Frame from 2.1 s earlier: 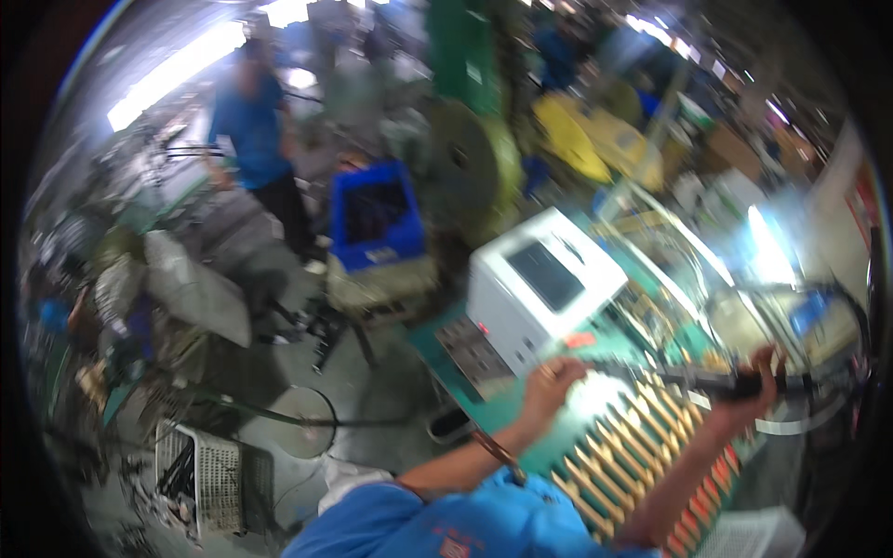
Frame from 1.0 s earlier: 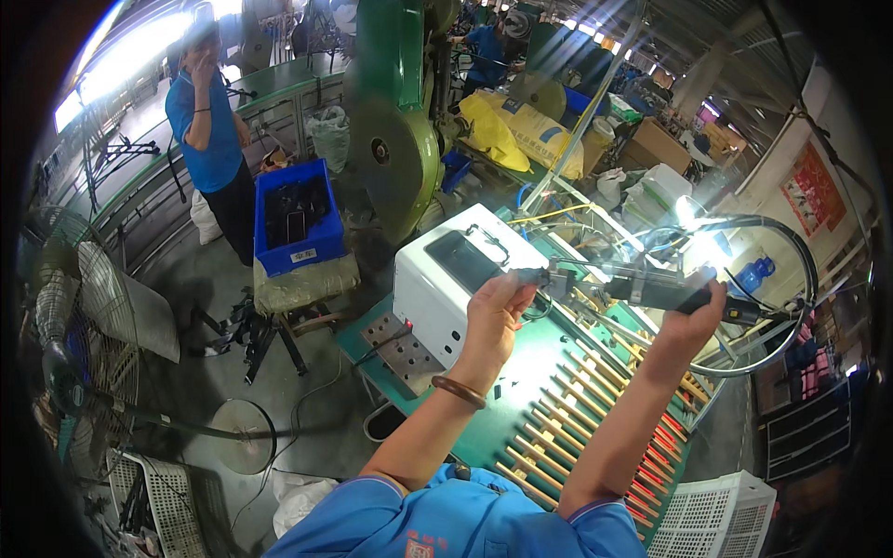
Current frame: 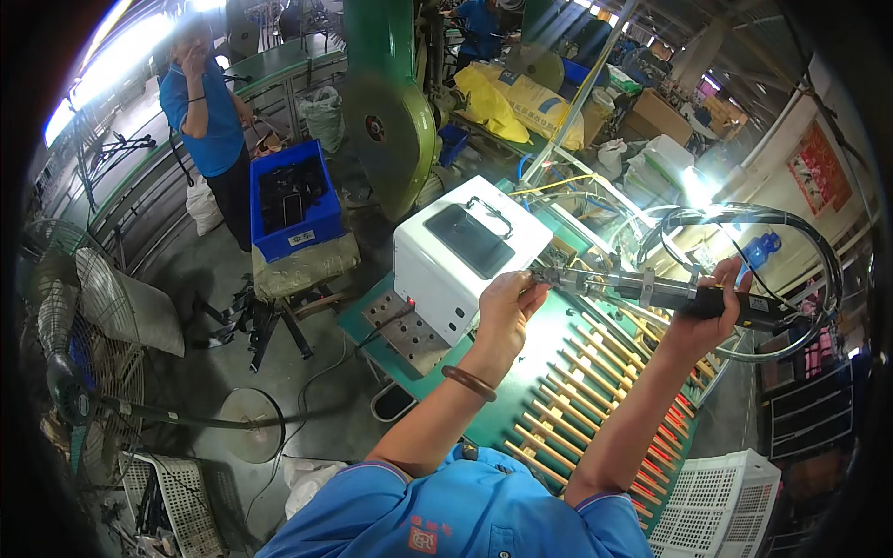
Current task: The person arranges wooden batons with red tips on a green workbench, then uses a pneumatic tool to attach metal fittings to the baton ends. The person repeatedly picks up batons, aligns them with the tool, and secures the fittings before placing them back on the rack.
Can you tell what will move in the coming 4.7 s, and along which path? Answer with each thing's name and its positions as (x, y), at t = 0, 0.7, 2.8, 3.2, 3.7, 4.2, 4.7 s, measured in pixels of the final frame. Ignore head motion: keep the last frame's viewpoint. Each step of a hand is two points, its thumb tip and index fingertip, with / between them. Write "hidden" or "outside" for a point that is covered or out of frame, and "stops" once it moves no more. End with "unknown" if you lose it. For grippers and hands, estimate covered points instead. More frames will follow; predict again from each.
black pneumatic screwdriver with metal feed nozzle: (663, 294) (670, 304) (679, 361) (683, 370) (678, 370) (686, 349) (759, 334)
left hand: (524, 271)/(528, 272) (539, 285)/(540, 282) (578, 360)/(582, 360) (586, 376)/(595, 377) (587, 372)/(591, 379) (603, 369)/(611, 356) (696, 365)/(720, 350)
right hand: (731, 288)/(745, 271) (738, 307)/(755, 277) (602, 383)/(606, 372) (603, 410)/(614, 393) (603, 411)/(617, 397) (656, 382)/(645, 361) (738, 368)/(731, 346)

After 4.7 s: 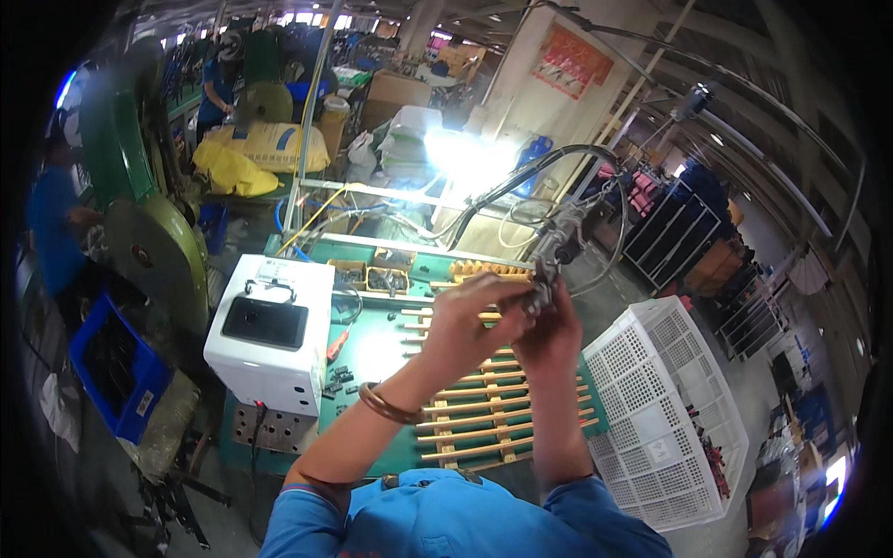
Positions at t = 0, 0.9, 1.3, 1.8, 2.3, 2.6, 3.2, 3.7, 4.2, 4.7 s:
black pneumatic screwdriver with metal feed nozzle: (561, 244) (537, 168) (536, 157) (555, 158) (558, 151) (560, 151) (545, 155) (521, 178) (531, 215) (528, 243)
left hand: (514, 309)/(529, 285) (417, 158)/(428, 150) (420, 137)/(426, 142) (449, 126)/(453, 131) (481, 124)/(490, 127) (484, 126)/(490, 129) (467, 139)/(473, 140) (435, 209)/(442, 197) (445, 284)/(455, 259) (439, 322)/(443, 305)
right hand: (561, 280)/(541, 268) (487, 157)/(473, 167) (500, 144)/(483, 154) (534, 135)/(493, 157) (562, 137)/(521, 155) (560, 141)/(524, 154) (546, 156)/(510, 165) (505, 214)/(477, 211) (510, 269)/(481, 267) (505, 301)/(473, 300)

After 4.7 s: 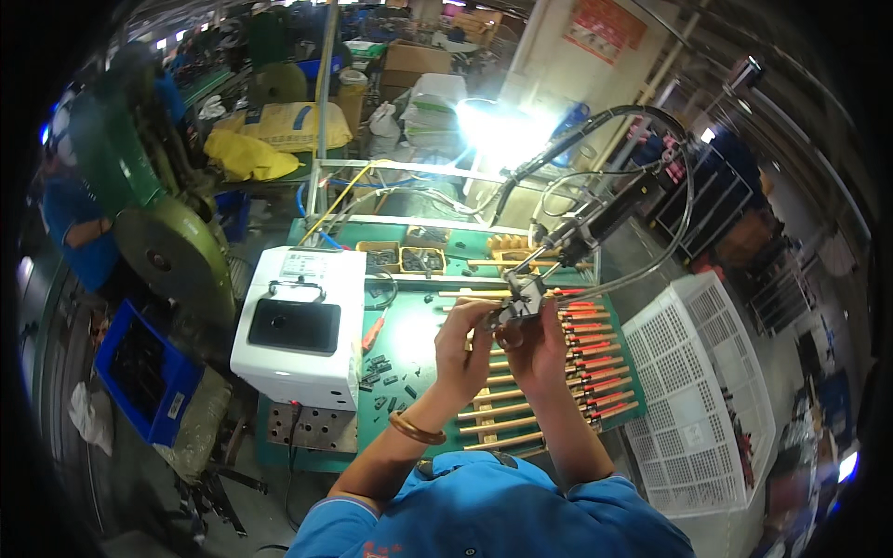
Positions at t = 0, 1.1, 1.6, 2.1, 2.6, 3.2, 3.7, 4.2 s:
black pneumatic screwdriver with metal feed nozzle: (586, 234) (573, 306) (579, 309) (599, 304) (599, 303) (613, 289) (632, 244) (625, 241)
left hand: (488, 323)/(494, 306) (489, 405)/(495, 391) (517, 403)/(523, 387) (531, 393)/(532, 379) (531, 392)/(535, 375) (579, 369)/(596, 349) (626, 332)/(627, 319) (621, 336)/(623, 320)
right hand: (560, 298)/(526, 298) (497, 399)/(507, 405) (523, 393)/(511, 400) (529, 389)/(521, 379) (531, 397)/(527, 407) (567, 398)/(559, 415) (617, 361)/(606, 368) (608, 366)/(603, 376)

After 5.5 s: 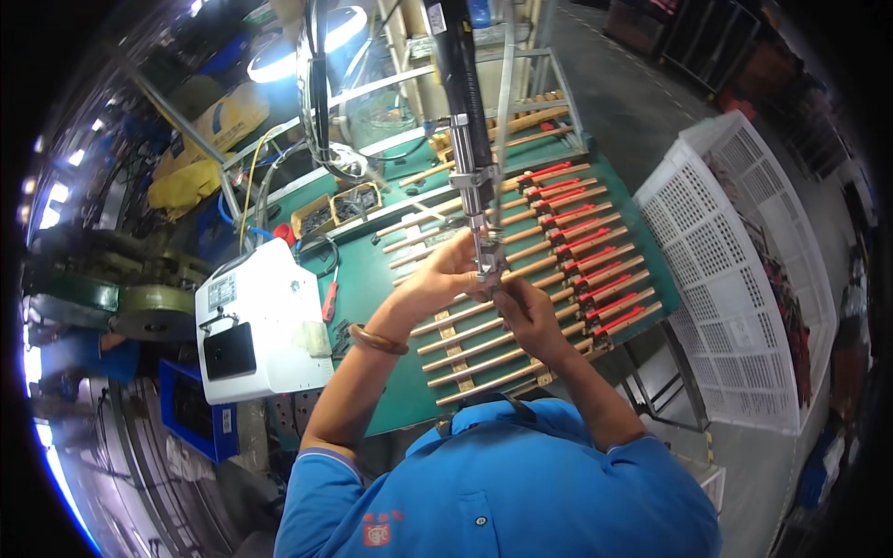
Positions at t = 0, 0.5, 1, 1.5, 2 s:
black pneumatic screwdriver with metal feed nozzle: (470, 128) (524, 165) (473, 183) (504, 165) (504, 162)
left hand: (494, 279)/(499, 238) (504, 300)/(507, 282) (482, 302)/(479, 297) (478, 319)/(484, 303) (473, 322)/(478, 302)
right hand: (496, 297)/(495, 298) (516, 296)/(508, 286) (537, 250)/(534, 229) (497, 242)/(491, 241) (517, 209)/(516, 169)

